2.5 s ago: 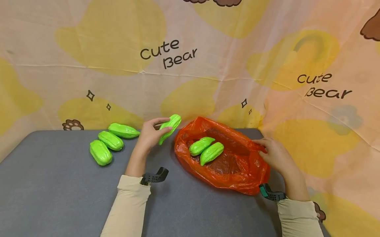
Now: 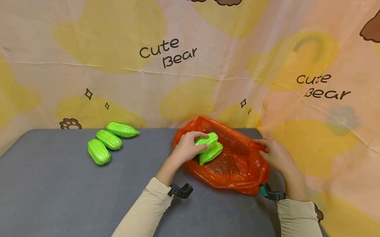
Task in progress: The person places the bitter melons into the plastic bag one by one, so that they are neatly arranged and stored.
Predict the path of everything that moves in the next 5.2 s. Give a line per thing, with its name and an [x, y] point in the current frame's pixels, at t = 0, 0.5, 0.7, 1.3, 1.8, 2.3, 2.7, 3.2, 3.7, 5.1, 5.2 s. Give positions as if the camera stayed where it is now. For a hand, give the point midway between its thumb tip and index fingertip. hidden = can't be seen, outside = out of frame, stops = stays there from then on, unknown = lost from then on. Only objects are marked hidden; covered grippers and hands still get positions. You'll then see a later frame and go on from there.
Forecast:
green bitter melon: [206, 141] [213, 147] [216, 147] [221, 152] [221, 154] [224, 161] [223, 160] stops
left hand: [207, 142] [215, 147] [219, 148] [224, 154] [224, 157] [224, 159] [223, 161] [223, 161] [223, 159] [160, 134] [156, 133]

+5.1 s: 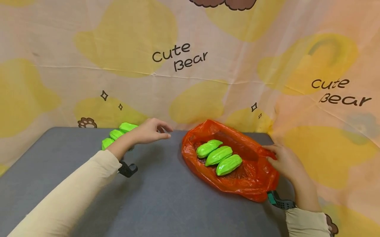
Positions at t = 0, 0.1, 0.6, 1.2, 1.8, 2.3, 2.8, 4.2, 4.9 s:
green bitter melon: [131, 128] [131, 128] [131, 128] [131, 128] [137, 130] [145, 131] [148, 134] [155, 143] [167, 139]
left hand: [169, 135] [165, 134] [144, 125] [137, 126] [139, 131] [147, 131] [151, 133] [161, 139] [171, 133]

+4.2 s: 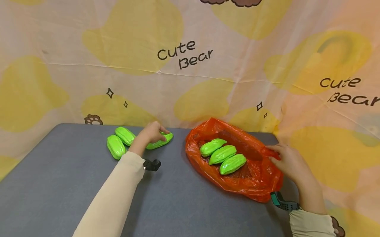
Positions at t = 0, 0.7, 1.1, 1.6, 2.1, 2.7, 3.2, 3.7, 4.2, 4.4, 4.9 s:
green bitter melon: [159, 140] [170, 137] [179, 134] [191, 130] [202, 134] [213, 139] [217, 141] [218, 146] [219, 145] [220, 146] hidden
left hand: [165, 137] [175, 132] [183, 128] [193, 125] [205, 128] [216, 134] [220, 134] [223, 139] [223, 142] [223, 143] unknown

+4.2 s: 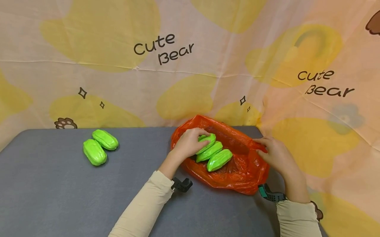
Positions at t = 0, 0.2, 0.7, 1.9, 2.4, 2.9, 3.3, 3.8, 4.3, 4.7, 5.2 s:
right hand: [254, 145] [253, 145] [253, 146] [254, 146] [251, 146] [251, 146] [250, 146] [248, 144] [251, 144] [248, 146] [242, 142]

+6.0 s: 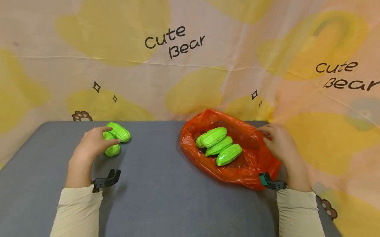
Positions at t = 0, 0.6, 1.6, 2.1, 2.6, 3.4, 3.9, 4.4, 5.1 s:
green bitter melon: [110, 145] [109, 145] [106, 144] [107, 140] [109, 134] [128, 127] [148, 124] [170, 120] [200, 119]
left hand: [111, 134] [108, 135] [108, 135] [108, 133] [112, 126] [131, 120] [151, 119] [172, 116] [204, 118]

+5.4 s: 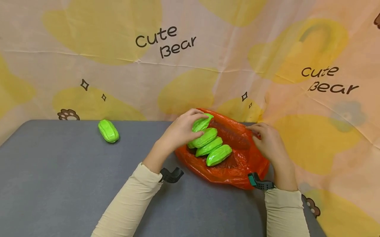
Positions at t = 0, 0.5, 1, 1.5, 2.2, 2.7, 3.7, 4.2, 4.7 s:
green bitter melon: [201, 125] [212, 131] [220, 137] [221, 142] [219, 145] stops
left hand: [205, 125] [216, 133] [224, 139] [226, 144] [225, 146] [225, 145] [212, 137] [196, 132] [179, 129]

